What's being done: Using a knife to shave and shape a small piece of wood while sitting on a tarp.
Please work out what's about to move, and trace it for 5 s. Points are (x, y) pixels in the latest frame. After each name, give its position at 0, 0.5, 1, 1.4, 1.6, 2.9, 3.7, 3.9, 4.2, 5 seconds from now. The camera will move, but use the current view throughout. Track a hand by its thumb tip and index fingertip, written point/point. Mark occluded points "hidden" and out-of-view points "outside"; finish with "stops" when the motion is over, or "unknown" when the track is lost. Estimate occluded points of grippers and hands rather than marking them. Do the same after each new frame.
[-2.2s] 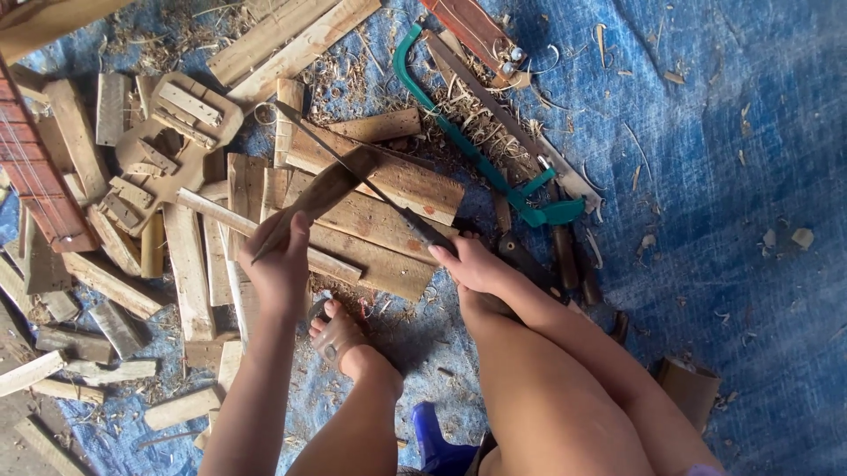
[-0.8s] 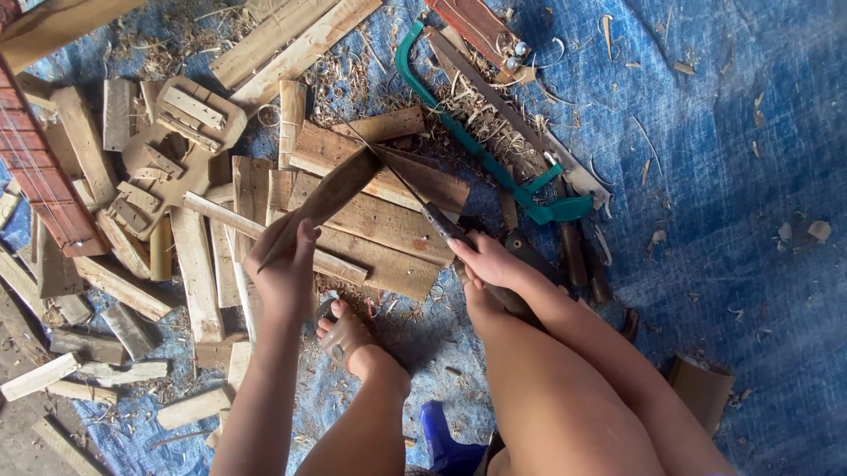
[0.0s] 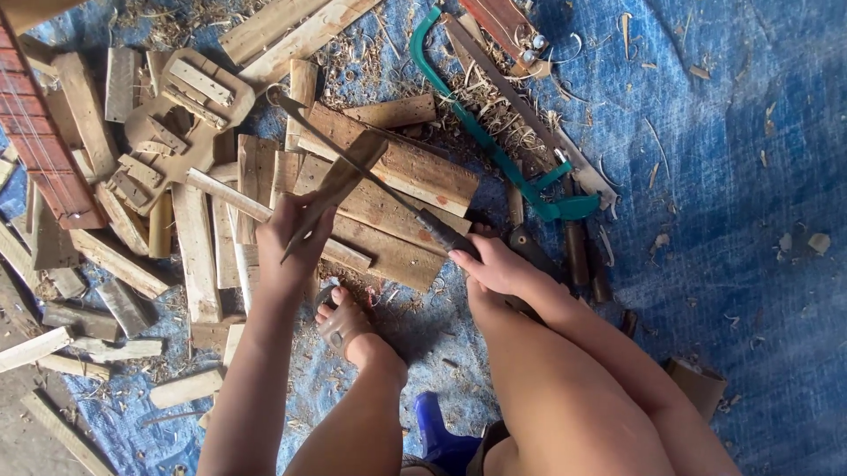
curved knife with dark handle: (425, 217) (431, 215) (436, 200) (432, 193) (436, 191) (445, 200) (420, 235) (428, 230) stops
tapered piece of wood: (337, 185) (337, 184) (333, 181) (331, 181) (339, 204) (339, 203) (350, 209) stops
left hand: (329, 209)/(315, 197) (332, 208)/(318, 201) (315, 208)/(306, 203) (312, 207)/(310, 210) (316, 218)/(319, 228) (310, 218)/(318, 232) (298, 229)/(331, 244) (296, 232)/(330, 246) (300, 235)/(333, 250) (347, 239)/(337, 232)
right hand: (454, 254)/(462, 252) (463, 250)/(467, 242) (459, 234)/(469, 228) (452, 226)/(463, 229) (455, 223)/(463, 234) (467, 236)/(473, 240) (452, 268)/(464, 259) (459, 263)/(470, 255) (463, 263)/(475, 254) (469, 265)/(475, 251)

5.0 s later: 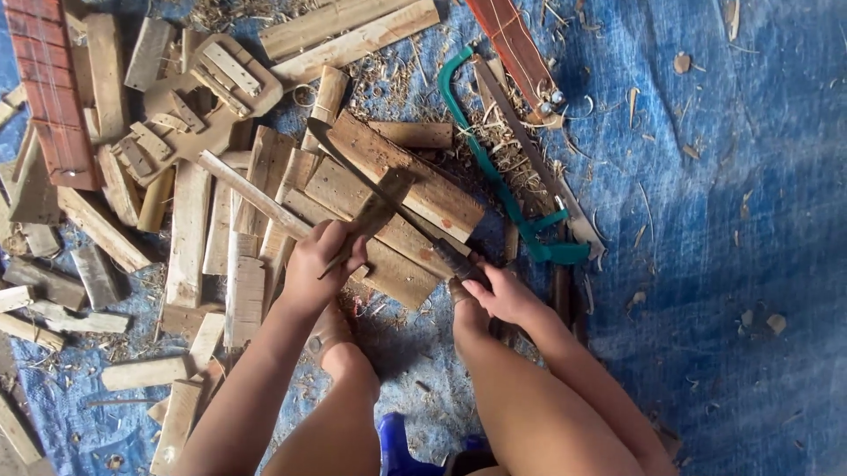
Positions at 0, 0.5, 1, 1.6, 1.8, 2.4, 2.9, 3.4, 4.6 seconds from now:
curved knife with dark handle: (435, 243) (443, 244) (449, 236) (450, 228) (453, 234) (452, 223) (449, 222) (453, 220) (436, 226)
tapered piece of wood: (373, 213) (379, 211) (380, 215) (378, 218) (387, 230) (362, 232) (357, 229) (348, 233) (316, 156)
left hand: (367, 240)/(357, 231) (368, 235)/(360, 230) (369, 240)/(361, 232) (370, 245)/(366, 237) (375, 255)/(371, 247) (305, 258)/(305, 254) (335, 268)/(327, 266) (387, 235)/(395, 191) (310, 163)/(281, 156)
right hand: (469, 285)/(475, 273) (468, 278)/(476, 269) (471, 272)/(474, 268) (463, 260)/(467, 274) (464, 255)/(467, 271) (467, 253)/(467, 272) (466, 252)/(464, 272) (468, 249)/(466, 270) (459, 268)/(460, 282)

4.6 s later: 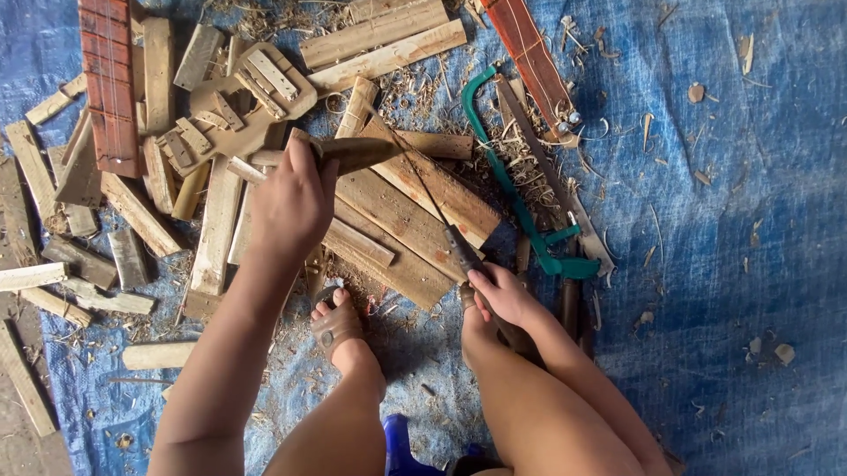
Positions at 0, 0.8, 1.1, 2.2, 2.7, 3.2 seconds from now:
tapered piece of wood: (344, 153) (364, 164) (365, 166) (355, 168) (355, 162) (349, 162)
left hand: (339, 160)/(313, 151) (357, 171)/(329, 165) (361, 171)/(330, 169) (351, 174)/(318, 172) (350, 168)/(314, 162) (339, 160)/(307, 162)
right hand: (470, 272)/(470, 287) (471, 274)/(466, 288) (473, 271)/(468, 292) (468, 262)/(459, 288) (490, 261)/(458, 287) (463, 263)/(465, 285)

